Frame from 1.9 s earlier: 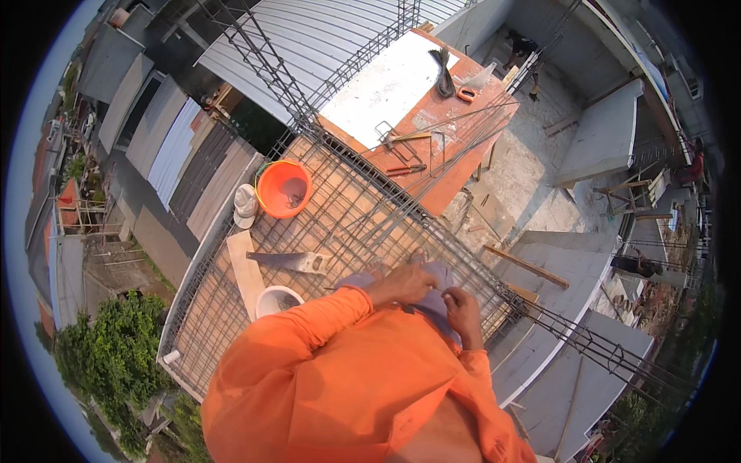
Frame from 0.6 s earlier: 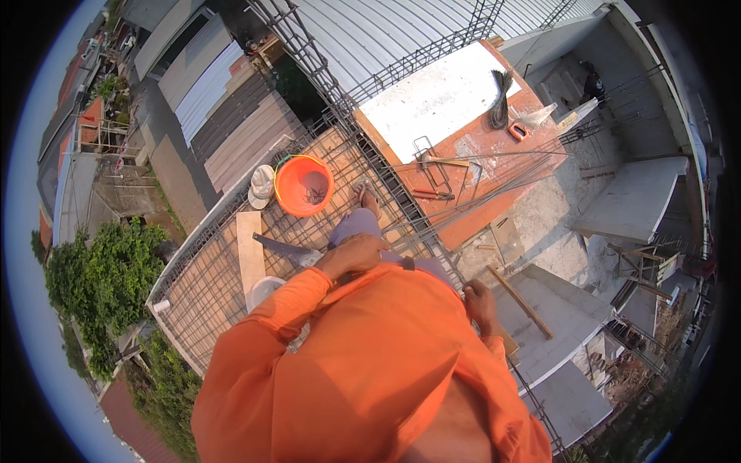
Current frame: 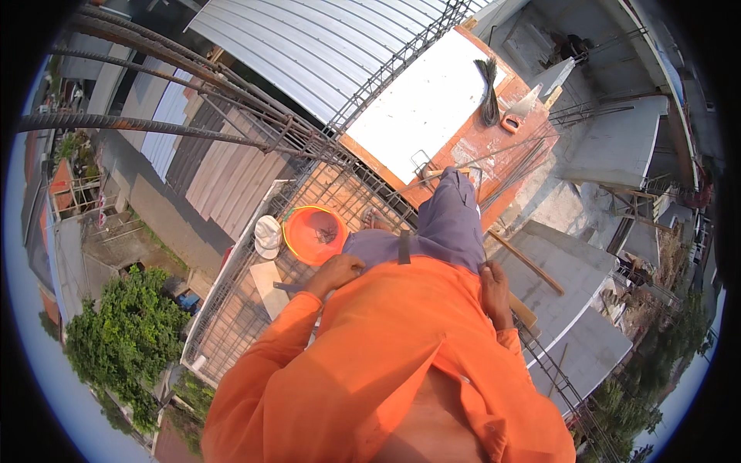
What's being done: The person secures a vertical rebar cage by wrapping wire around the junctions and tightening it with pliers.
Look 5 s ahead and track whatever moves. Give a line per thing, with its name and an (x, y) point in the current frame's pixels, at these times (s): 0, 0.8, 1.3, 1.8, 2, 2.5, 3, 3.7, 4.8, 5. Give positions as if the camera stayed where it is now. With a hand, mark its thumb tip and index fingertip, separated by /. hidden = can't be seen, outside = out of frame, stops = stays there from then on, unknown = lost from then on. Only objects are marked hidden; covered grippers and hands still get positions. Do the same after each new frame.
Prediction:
left hand: (358, 273)/(363, 266) (416, 188)/(415, 193) (443, 152)/(444, 156) (408, 132)/(409, 133) (395, 133)/(397, 133) (392, 152)/(395, 154) (360, 99)/(360, 99) (332, 69)/(330, 71) (324, 154)/(316, 158) (327, 144)/(319, 148)
right hand: (486, 269)/(483, 274) (502, 113)/(502, 119) (491, 97)/(492, 104) (497, 88)/(498, 93) (495, 81)/(495, 87) (482, 77)/(478, 74) (464, 74)/(465, 75) (456, 76)/(458, 76) (379, 131)/(375, 132) (378, 129)/(374, 129)

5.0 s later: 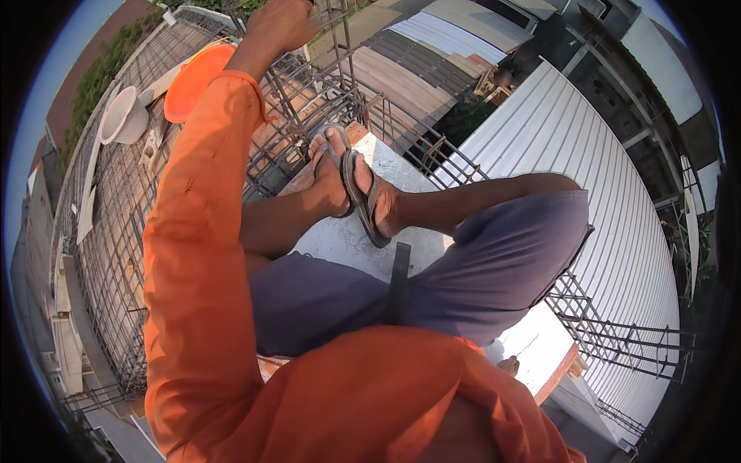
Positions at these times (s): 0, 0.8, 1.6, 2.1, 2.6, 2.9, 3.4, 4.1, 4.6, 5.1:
thin dark tie wire strand: hidden hidden (522, 298) (534, 199) (517, 169) (512, 85) (483, 93) (490, 103) (478, 101) (479, 94)
left hand: (304, 23)/(302, 17) (407, 80)/(405, 78) (411, 55)/(408, 49) (533, 178)/(534, 157) (507, 176)/(501, 172) (481, 99)/(479, 104) (447, 106)/(443, 108) (452, 110)/(449, 122) (444, 119)/(443, 119) (429, 110)/(426, 107)
right hand: (375, 181)/(377, 178) (484, 318)/(487, 317) (519, 308)/(510, 316) (544, 212)/(545, 220) (529, 175)/(531, 168) (517, 102)/(519, 103) (456, 90)/(451, 110) (469, 97)/(473, 117) (461, 98)/(469, 122) (453, 92)/(461, 113)

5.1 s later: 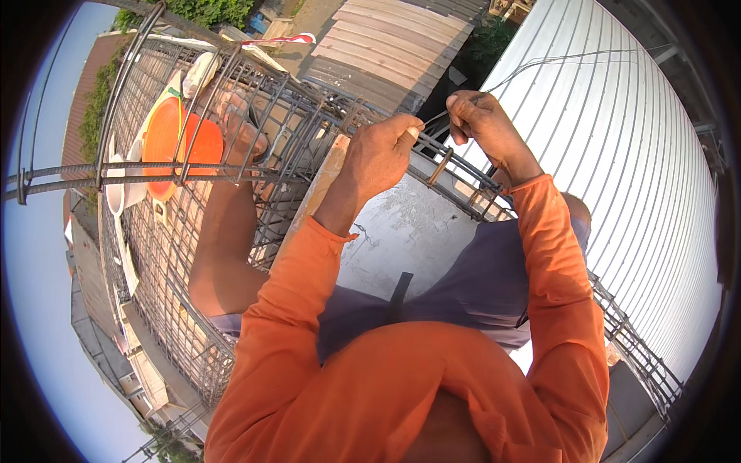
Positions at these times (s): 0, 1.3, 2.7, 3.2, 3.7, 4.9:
thin dark tie wire strand: (492, 89) (389, 83) (414, 91) (411, 97) (410, 98) (433, 85)
left hand: (418, 133)/(414, 123) (369, 149)/(364, 158) (393, 155)/(389, 160) (391, 157)/(387, 162) stops
right hand: (450, 95)/(468, 124) (383, 104)/(380, 109) (407, 109)/(405, 114) (405, 116)/(407, 122) (406, 122)/(406, 125) (420, 93)/(417, 110)

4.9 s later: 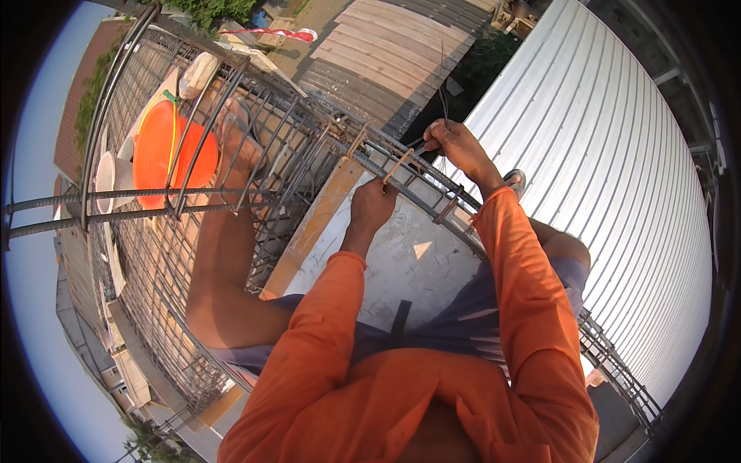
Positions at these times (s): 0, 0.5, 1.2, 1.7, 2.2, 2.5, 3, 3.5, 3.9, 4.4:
thin dark tie wire strand: (445, 113) (470, 106) (430, 113) (425, 118) (448, 108) (468, 114) (502, 142) (505, 285) (479, 295) (421, 260)
left hand: (392, 186)/(386, 189) (382, 187)/(379, 175) (394, 181)/(389, 187) (394, 182)/(387, 188) (394, 183)/(387, 186) (391, 184)/(386, 183) (399, 184)/(396, 170) (463, 265)/(466, 261) (458, 299)/(455, 296) (410, 252)/(405, 248)
right hand: (432, 123)/(427, 139) (455, 111)/(448, 134) (415, 140)/(412, 132) (420, 139)/(416, 143) (437, 122)/(431, 133) (447, 124)/(445, 139) (450, 161)/(446, 171) (484, 292)/(484, 281) (474, 305)/(475, 299) (427, 271)/(419, 273)

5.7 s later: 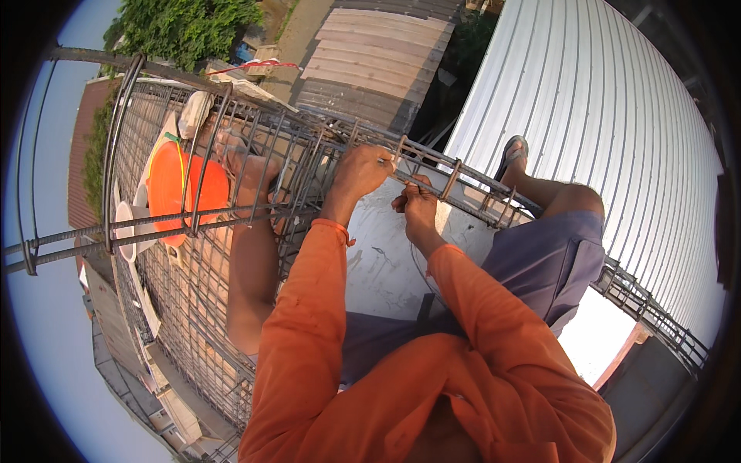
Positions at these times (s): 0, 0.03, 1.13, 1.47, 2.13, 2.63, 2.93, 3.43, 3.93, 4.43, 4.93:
thin dark tie wire strand: (412, 245) (412, 246) (408, 239) (411, 239) (406, 237) (415, 238) (413, 236) (414, 236) (408, 234) (406, 235) (403, 231)
left hand: (389, 161)/(387, 159) (388, 162)/(386, 159) (381, 157)/(381, 156) (379, 159)/(378, 158) (377, 178)/(374, 182) (384, 177)/(385, 185) (387, 175)/(389, 180) (390, 170)/(391, 176) (383, 176)/(385, 179) (389, 168)/(387, 170) (386, 175)/(392, 174)
right hand: (410, 182)/(406, 180) (410, 183)/(408, 181) (392, 176)/(381, 176) (386, 175)/(382, 178) (388, 171)/(388, 176) (396, 170)/(391, 176) (399, 165)/(394, 173) (407, 164)/(397, 175) (402, 162)/(393, 176) (399, 167)/(400, 179) (396, 167)/(388, 170)

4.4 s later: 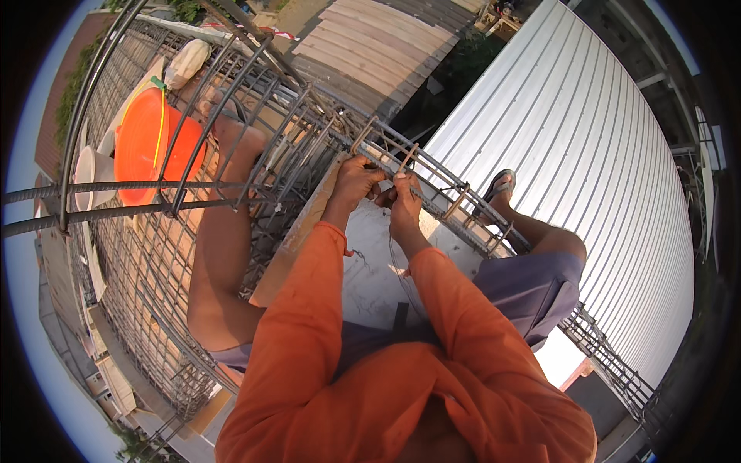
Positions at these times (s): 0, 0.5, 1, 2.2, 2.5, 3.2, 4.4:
thin dark tie wire strand: (390, 243) (389, 238) (379, 224) (378, 244) (374, 241) (370, 222) (393, 224)
left hand: (386, 170)/(382, 172) (383, 178)/(388, 178) (375, 157)/(387, 155) (376, 183)/(373, 176) (374, 182)/(374, 176) (376, 200)/(369, 192) (391, 237)/(393, 241)
right hand: (399, 173)/(395, 184) (396, 173)/(387, 174) (380, 172)/(375, 174) (385, 184)/(381, 189) (378, 182)/(374, 189) (374, 185)/(370, 190) (392, 176)/(385, 176)

